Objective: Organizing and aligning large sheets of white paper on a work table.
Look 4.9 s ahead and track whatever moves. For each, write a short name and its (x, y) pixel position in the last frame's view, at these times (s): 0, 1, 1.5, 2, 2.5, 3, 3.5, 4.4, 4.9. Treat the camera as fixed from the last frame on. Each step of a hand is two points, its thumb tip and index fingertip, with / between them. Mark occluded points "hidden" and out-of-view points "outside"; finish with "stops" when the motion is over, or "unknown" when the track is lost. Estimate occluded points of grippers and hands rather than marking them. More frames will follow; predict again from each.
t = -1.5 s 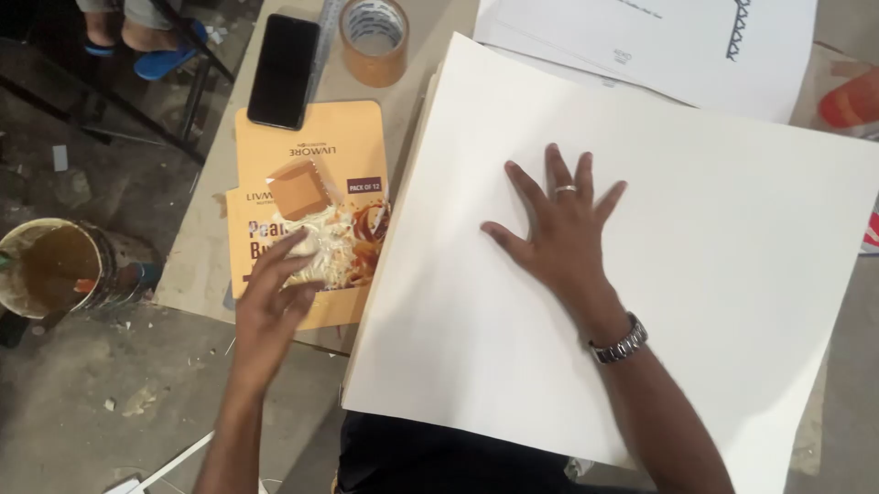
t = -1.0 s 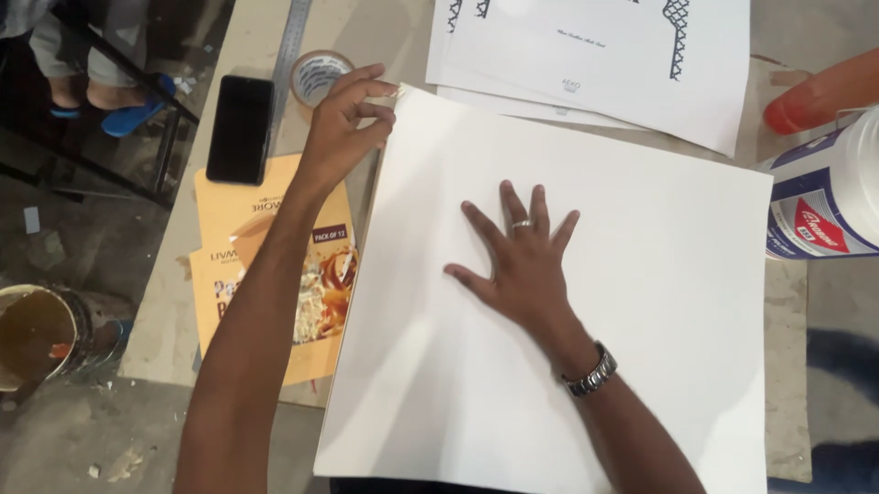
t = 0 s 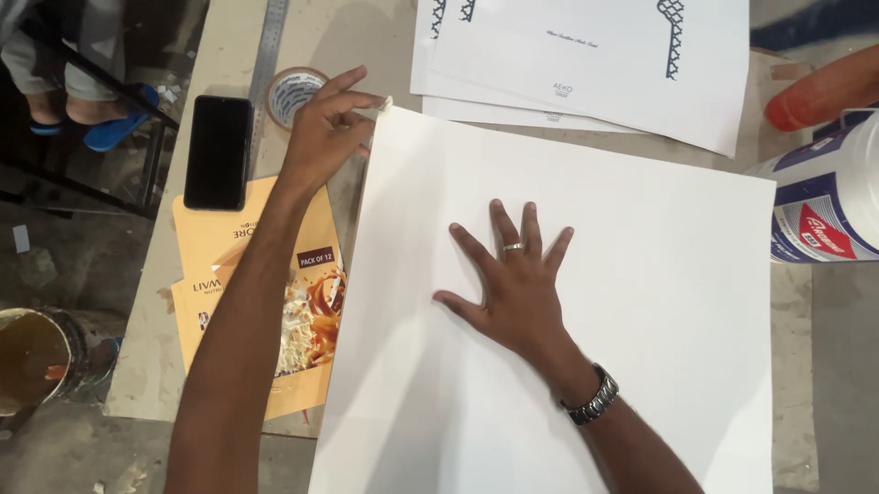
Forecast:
large white paper sheet: (556, 329) (556, 329) (556, 329) (556, 329) (556, 329) (556, 329) (556, 329) (556, 329) (575, 327)
left hand: (368, 128)/(380, 103) (332, 372)/(342, 356) outside outside outside (346, 152)/(374, 110) (350, 132)/(382, 116) outside outside/(461, 435)
right hand: (437, 298)/(455, 230) (441, 291)/(457, 227) (442, 290)/(459, 226) (442, 289)/(461, 226) (442, 285)/(462, 222) (438, 288)/(457, 223) (440, 295)/(458, 228) (444, 291)/(463, 227) (466, 293)/(470, 249)

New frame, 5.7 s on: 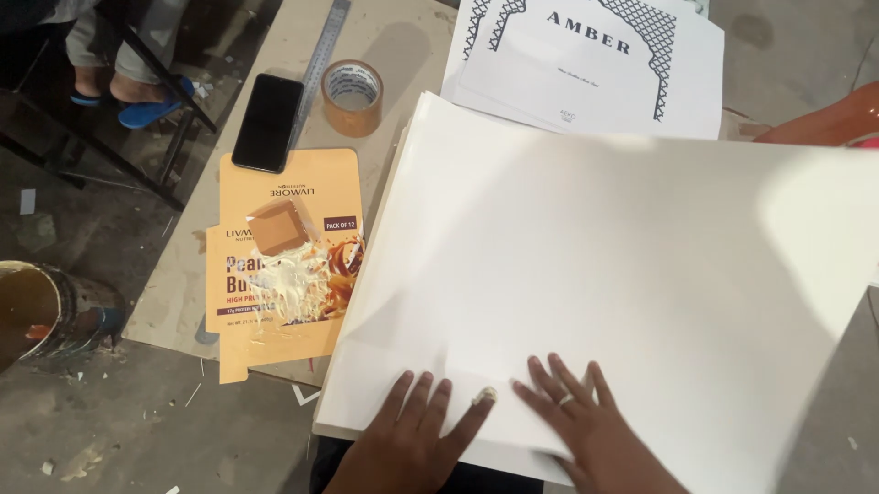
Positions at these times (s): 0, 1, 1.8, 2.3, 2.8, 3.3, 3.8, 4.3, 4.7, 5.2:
large white paper sheet: (584, 302) (626, 80) (638, 66) (630, 69) (630, 71) (629, 67) (624, 68) (593, 87) (583, 64) hidden
left hand: (455, 438)/(480, 389) (491, 408)/(490, 370) (488, 407)/(487, 374) (490, 409)/(487, 376) (488, 405)/(487, 373) (490, 407)/(487, 375) (489, 408)/(487, 374) (492, 410)/(489, 375) (492, 409)/(489, 374) (495, 416)/(490, 361)
right hand: (535, 450)/(513, 379) (547, 129)/(547, 135) (550, 118)/(552, 135) (538, 137)/(554, 143) (544, 142)/(550, 151) (542, 135)/(558, 149) (542, 140)/(565, 149) (545, 139)/(565, 151) (543, 150)/(567, 133) (550, 154)/(553, 144)

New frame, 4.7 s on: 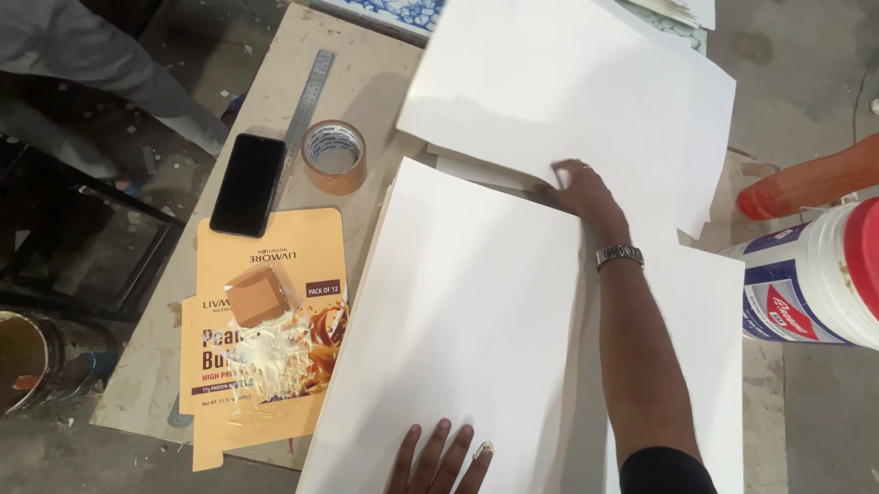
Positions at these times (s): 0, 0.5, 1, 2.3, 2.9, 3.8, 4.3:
left hand: (483, 491)/(479, 448) outside/(479, 436) outside/(392, 478) (263, 420)/(266, 399) (345, 275)/(360, 248) (392, 177)/(401, 169) (394, 169)/(409, 159)
right hand: (532, 190)/(557, 169) (535, 208)/(537, 198) (453, 300)/(470, 260) (442, 356)/(452, 309) (442, 358)/(450, 310) stops

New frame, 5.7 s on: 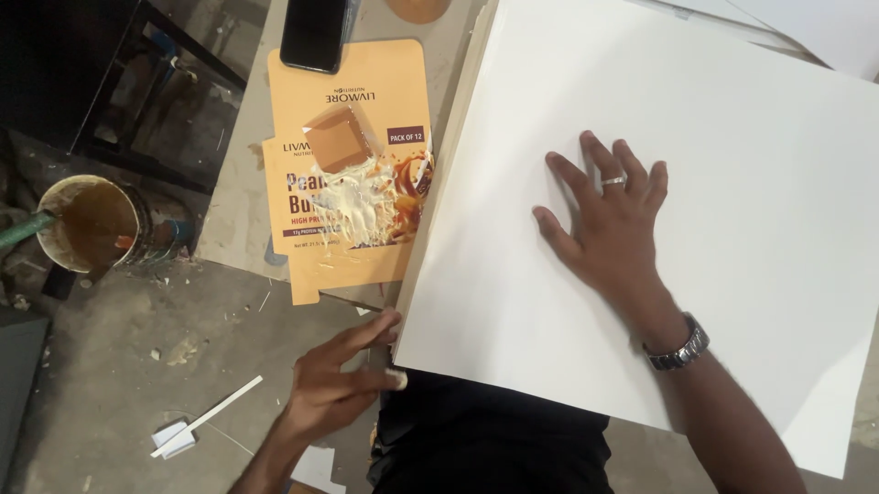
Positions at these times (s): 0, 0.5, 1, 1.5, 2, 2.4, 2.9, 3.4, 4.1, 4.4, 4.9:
left hand: (385, 377)/(399, 372) (386, 357)/(400, 343) (387, 332)/(414, 308) (413, 212)/(432, 156) outside (470, 10)/outside (446, 39)/(486, 32) (429, 219)/(437, 180) (386, 366)/(390, 356) (375, 370)/(392, 351) (390, 391)/(392, 376)
right hand: (539, 214)/(554, 162) (539, 218)/(553, 165) (538, 217)/(555, 166) (532, 214)/(548, 162) (514, 246)/(536, 175) (515, 248)/(538, 173) (512, 248)/(535, 174) (518, 245)/(539, 174) (525, 237)/(547, 170) stops

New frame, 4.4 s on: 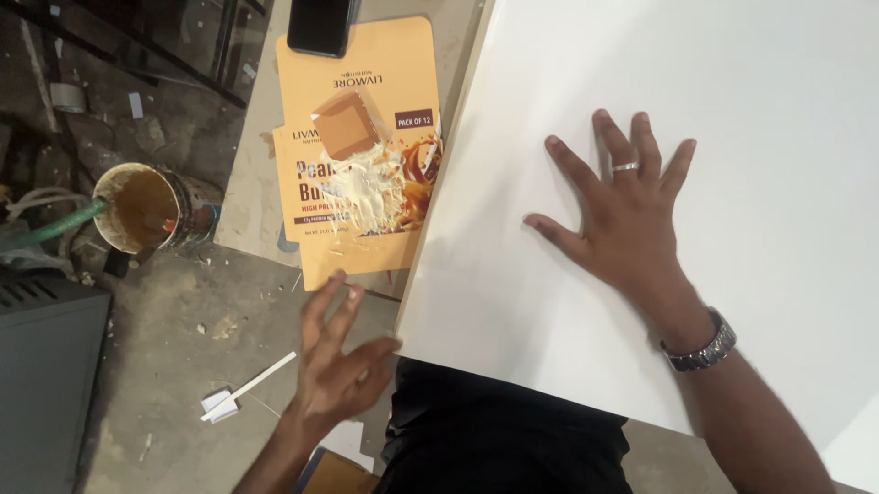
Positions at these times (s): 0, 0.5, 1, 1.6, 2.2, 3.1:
left hand: (379, 359)/(394, 341) (395, 380)/(395, 366) (367, 383)/(390, 362) outside outside (424, 420)/(421, 413)

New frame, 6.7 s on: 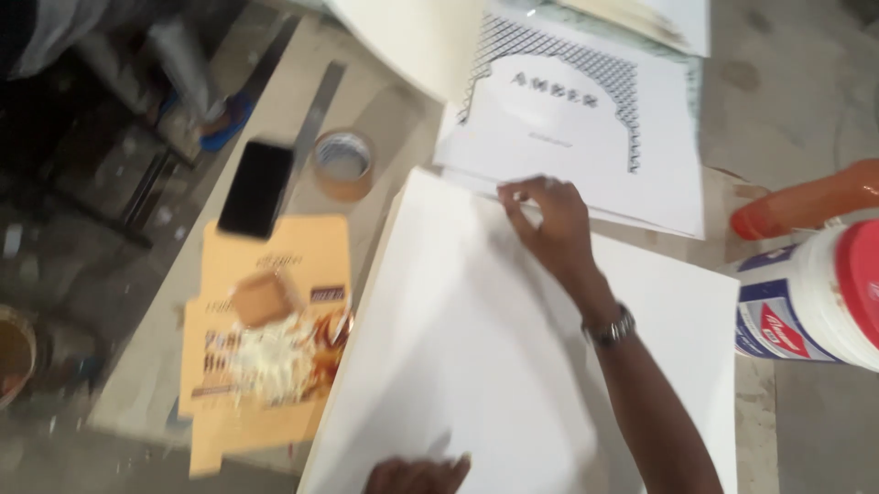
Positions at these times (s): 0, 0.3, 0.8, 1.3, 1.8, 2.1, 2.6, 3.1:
left hand: (443, 482)/(458, 455) outside/(374, 474) (258, 411)/(251, 388) (216, 428)/(228, 382) (224, 433)/(238, 411) (242, 434)/(245, 402) (200, 380)/(213, 355) (154, 364)/(178, 340)
right hand: (505, 205)/(502, 195) (383, 303)/(372, 291) (345, 319)/(353, 317) (363, 289)/(364, 294) (360, 280)/(356, 287) stops

